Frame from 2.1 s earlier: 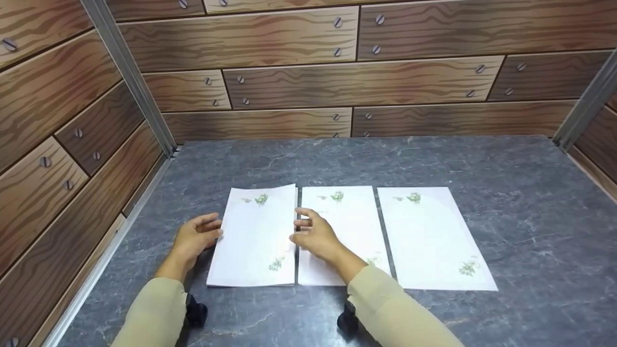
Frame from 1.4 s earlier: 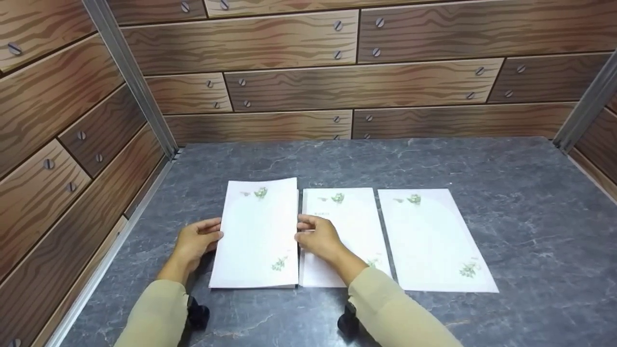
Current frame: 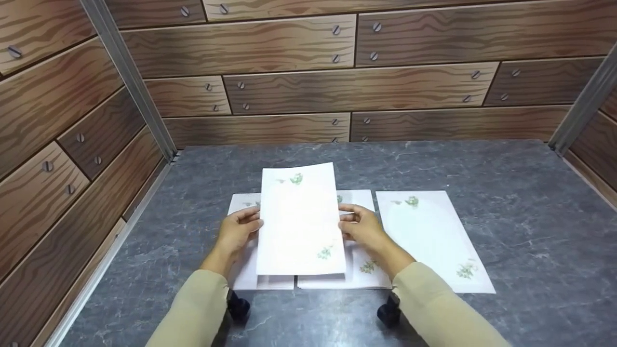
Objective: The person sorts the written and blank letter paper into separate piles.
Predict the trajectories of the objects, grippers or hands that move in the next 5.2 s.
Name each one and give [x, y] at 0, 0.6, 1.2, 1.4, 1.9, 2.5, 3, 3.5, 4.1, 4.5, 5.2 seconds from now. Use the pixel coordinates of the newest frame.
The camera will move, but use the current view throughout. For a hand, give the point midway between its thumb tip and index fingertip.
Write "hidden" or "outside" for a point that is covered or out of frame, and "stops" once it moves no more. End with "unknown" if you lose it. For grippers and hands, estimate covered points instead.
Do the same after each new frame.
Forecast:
blank floral letter sheet: [300, 219] [326, 217] [352, 219] [362, 220] [381, 223] [405, 229] [420, 233] [428, 236] stops
left hand: [272, 218] [298, 215] [322, 217] [331, 218] [350, 220] [373, 223] [387, 227] [392, 231] [393, 235] [393, 233] [395, 222]
right hand: [346, 219] [372, 218] [398, 221] [406, 222] [425, 224] [449, 230] [462, 232] [470, 234] [473, 235] [474, 235] [470, 216]

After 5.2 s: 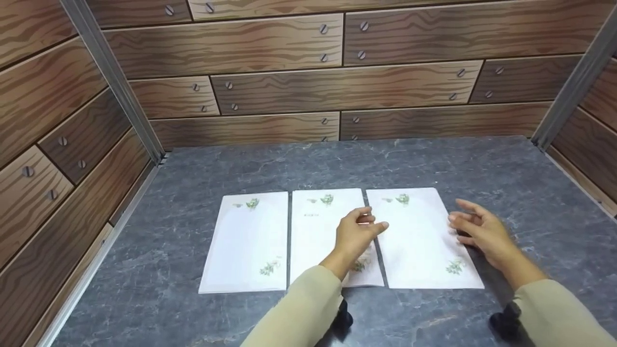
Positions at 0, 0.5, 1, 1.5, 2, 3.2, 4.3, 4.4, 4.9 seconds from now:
left hand: [386, 219] [364, 209] [328, 203] [300, 202] [273, 206] [225, 220] [219, 224] stops
right hand: [458, 212] [434, 204] [406, 201] [377, 200] [348, 204] [306, 219] [294, 227] stops

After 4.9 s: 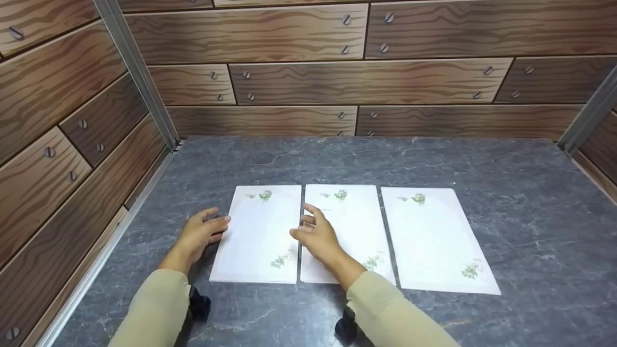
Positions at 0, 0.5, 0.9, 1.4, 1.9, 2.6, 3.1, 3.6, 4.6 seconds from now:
blank floral letter sheet: [261, 232] [261, 232] [261, 232] [261, 232] [261, 232] [262, 232] [262, 231] [260, 228] [285, 214]
left hand: [233, 217] [235, 221] [234, 222] [234, 224] [234, 223] [230, 226] [235, 229] [235, 225] [259, 217]
right hand: [307, 220] [309, 219] [309, 221] [309, 221] [308, 221] [309, 221] [307, 220] [309, 220] [332, 208]

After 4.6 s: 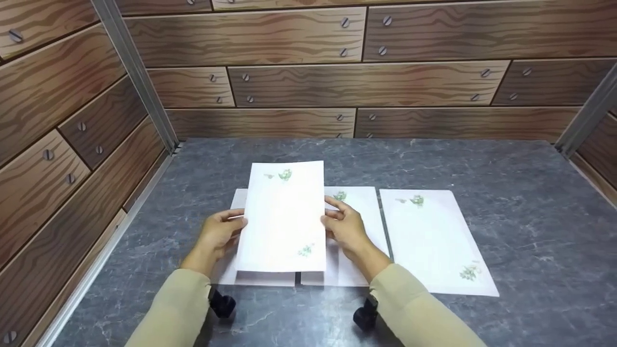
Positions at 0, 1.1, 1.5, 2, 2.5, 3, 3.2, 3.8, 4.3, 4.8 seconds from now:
blank floral letter sheet: [283, 216] [338, 213] [360, 216] [385, 221] [407, 224] [422, 229] [426, 232] [433, 237] stops
left hand: [258, 219] [308, 216] [329, 218] [353, 222] [373, 225] [387, 230] [390, 232] [396, 237] [397, 237] [399, 232]
right hand: [331, 210] [384, 210] [405, 214] [430, 217] [451, 221] [465, 226] [468, 227] [473, 230] [476, 231] [478, 226]

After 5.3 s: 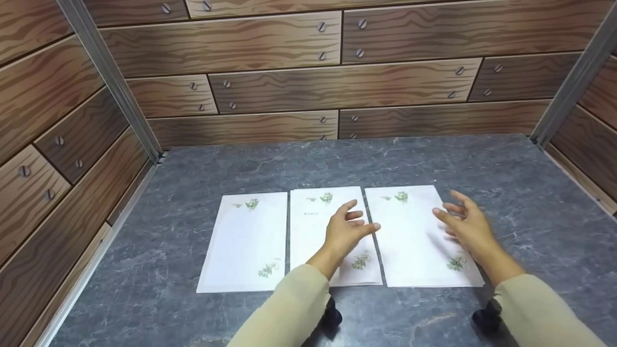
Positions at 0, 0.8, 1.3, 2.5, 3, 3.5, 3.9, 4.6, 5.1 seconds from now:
left hand: [375, 216] [319, 207] [290, 210] [234, 232] [230, 243] [230, 250] stops
right hand: [449, 203] [400, 198] [368, 200] [305, 221] [289, 236] [286, 246] stops

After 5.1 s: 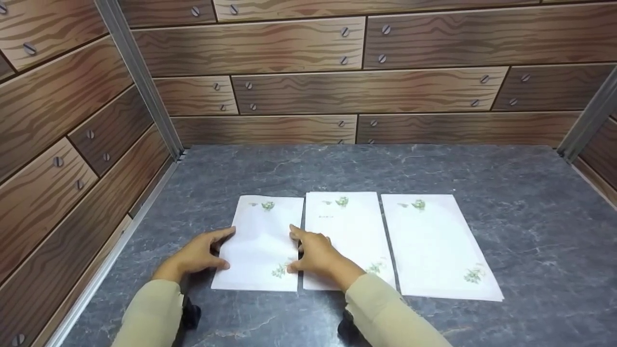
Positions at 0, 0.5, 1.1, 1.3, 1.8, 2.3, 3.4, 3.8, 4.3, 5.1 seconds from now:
blank floral letter sheet: [263, 241] [262, 241] [260, 238] [260, 238] [268, 226] [290, 223] [362, 220] [387, 223] [414, 228] [437, 242]
left hand: [245, 249] [240, 242] [236, 234] [236, 233] [243, 224] [264, 220] [331, 216] [354, 216] [380, 220] [399, 231]
right hand: [298, 248] [299, 241] [305, 231] [305, 229] [313, 220] [336, 216] [406, 216] [430, 218] [456, 225] [477, 236]

